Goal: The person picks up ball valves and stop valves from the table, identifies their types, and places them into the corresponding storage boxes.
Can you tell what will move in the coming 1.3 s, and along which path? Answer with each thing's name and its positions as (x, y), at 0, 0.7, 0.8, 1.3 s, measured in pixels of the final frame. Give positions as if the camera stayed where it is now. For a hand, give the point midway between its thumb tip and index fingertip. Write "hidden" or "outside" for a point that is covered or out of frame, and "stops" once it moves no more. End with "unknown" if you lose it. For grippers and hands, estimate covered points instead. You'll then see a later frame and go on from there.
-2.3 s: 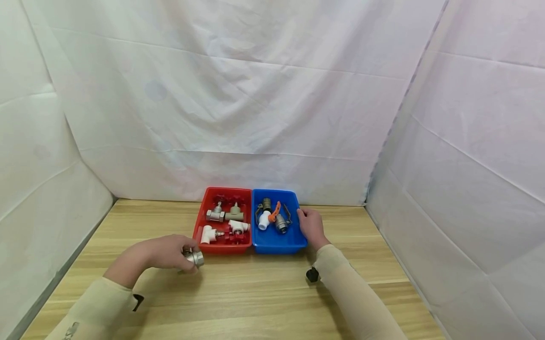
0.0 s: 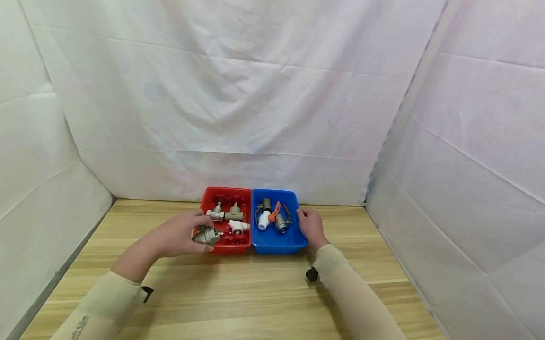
silver metal ball valve: (206, 235) (219, 229) (224, 227) (242, 224)
left hand: (211, 243) (226, 236) (229, 235) (248, 230)

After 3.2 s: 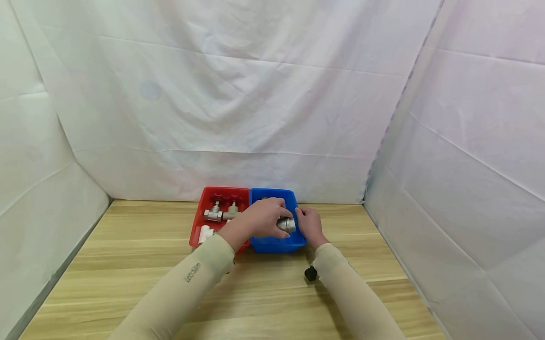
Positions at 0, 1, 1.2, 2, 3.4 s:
silver metal ball valve: (285, 225) (289, 227) (289, 229) (291, 233) (292, 237)
left hand: (291, 230) (294, 230) (294, 233) (295, 237) (293, 241)

